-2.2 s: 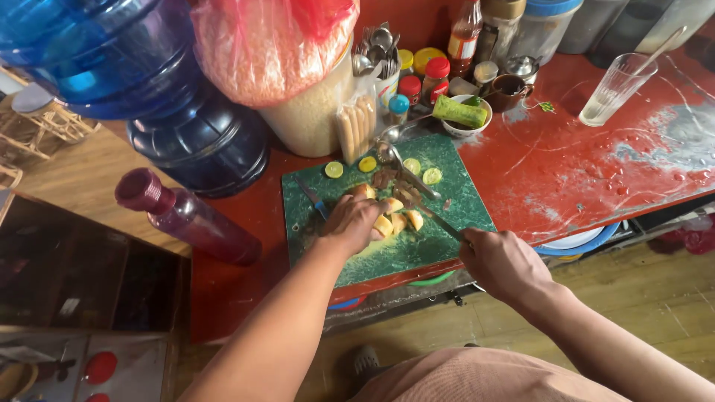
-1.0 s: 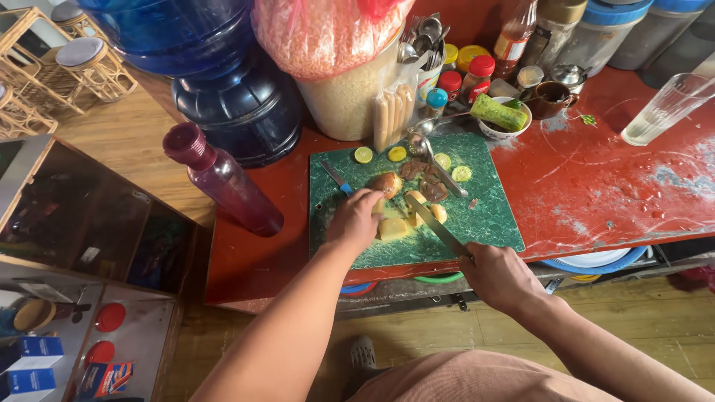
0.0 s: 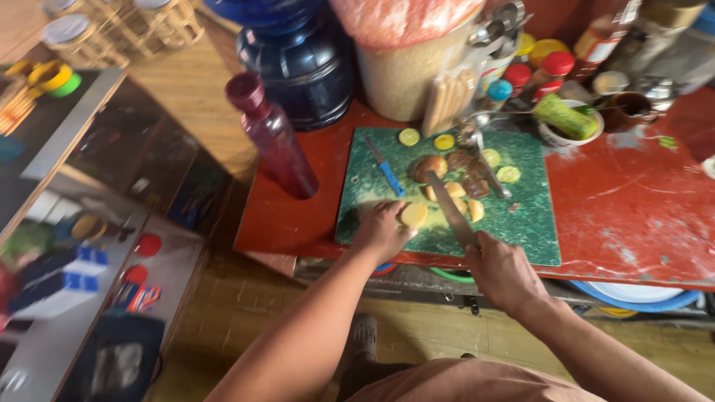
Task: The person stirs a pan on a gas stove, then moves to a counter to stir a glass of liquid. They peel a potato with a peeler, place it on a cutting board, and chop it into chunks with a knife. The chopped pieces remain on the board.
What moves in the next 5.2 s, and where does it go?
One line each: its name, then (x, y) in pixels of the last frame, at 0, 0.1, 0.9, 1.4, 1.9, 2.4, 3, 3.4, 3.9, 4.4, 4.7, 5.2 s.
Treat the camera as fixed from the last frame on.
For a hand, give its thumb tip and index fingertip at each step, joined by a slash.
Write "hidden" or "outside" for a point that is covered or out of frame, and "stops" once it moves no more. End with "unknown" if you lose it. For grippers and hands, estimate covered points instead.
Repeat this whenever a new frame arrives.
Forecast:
large steel kitchen knife: (456, 220) (453, 217) (446, 210) (452, 194) (444, 210) (437, 225) (437, 228) (439, 228) (436, 228) (437, 226) (435, 228) (432, 235)
right hand: (470, 245)/(476, 251) (466, 243)/(475, 246) (459, 245)/(467, 252) (464, 224)/(474, 233) (457, 240)/(462, 243) (449, 255)/(455, 258) (447, 259)/(455, 262) (449, 258)/(457, 261) (447, 257)/(455, 260) (448, 256)/(454, 261) (445, 258)/(453, 263) (440, 266)/(446, 268)

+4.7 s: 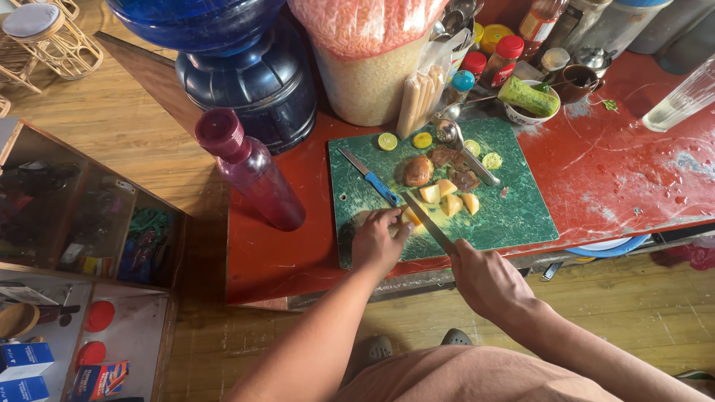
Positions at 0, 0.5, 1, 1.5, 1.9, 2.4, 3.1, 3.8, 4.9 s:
large steel kitchen knife: (435, 230) (429, 237) (434, 257) (455, 241) (502, 235) (508, 232) (524, 229) (512, 223) (529, 176)
peeled potato piece: (411, 217) (407, 217) (408, 224) (403, 213) (414, 207) (412, 201) (411, 203) (420, 201) (420, 201)
brown skin-on potato: (418, 171) (418, 171) (418, 171) (418, 171) (418, 171) (418, 171) (418, 171) (418, 171) (388, 162)
left hand: (412, 225)/(399, 212) (412, 227)/(399, 212) (418, 228)/(404, 212) (406, 221)/(393, 194) (414, 215)/(407, 184) (415, 205)/(401, 181) (401, 215)/(402, 187) (435, 216)/(405, 178) (402, 172)/(395, 169)
right hand: (453, 257)/(460, 261) (445, 266)/(449, 266) (446, 278)/(449, 281) (464, 272)/(462, 271) (507, 256)/(498, 263) (512, 255)/(509, 265) (523, 250)/(517, 257) (516, 249)/(523, 260) (526, 202)/(521, 181)

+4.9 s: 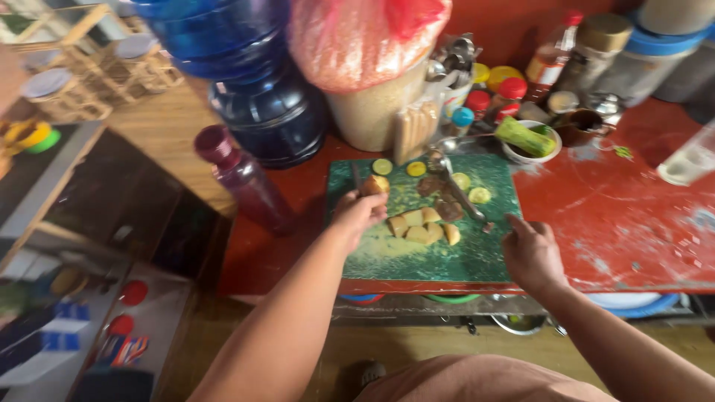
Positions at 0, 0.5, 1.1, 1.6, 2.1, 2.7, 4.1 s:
large steel kitchen knife: (515, 212) (497, 193) (498, 201) stops
brown skin-on potato: (374, 186) (375, 212) (369, 220) (371, 218) (357, 219) (358, 219) (360, 206)
left hand: (384, 196)/(382, 193) (376, 220)/(377, 213) (373, 228)/(373, 218) (364, 222)/(366, 222) (345, 206)/(367, 215) (373, 222)/(366, 229) (361, 202)/(370, 212)
right hand: (509, 238)/(507, 217) (495, 222)/(495, 200) (390, 226)/(390, 226) (390, 216)/(391, 218) (396, 223)/(394, 217) (378, 215)/(378, 209) (375, 203)/(380, 197)

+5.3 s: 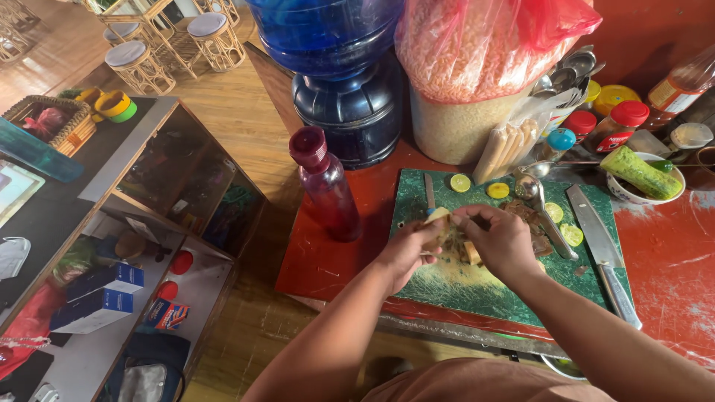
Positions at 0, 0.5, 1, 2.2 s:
brown skin-on potato: (438, 221) (443, 226) (439, 227) (443, 236)
left hand: (439, 219)/(446, 229) (445, 224)/(450, 233) (433, 220)/(444, 229) (451, 227)/(451, 226)
right hand: (458, 222)/(459, 216) (456, 226)/(458, 219) (450, 252)/(451, 245) (462, 241)/(464, 236)

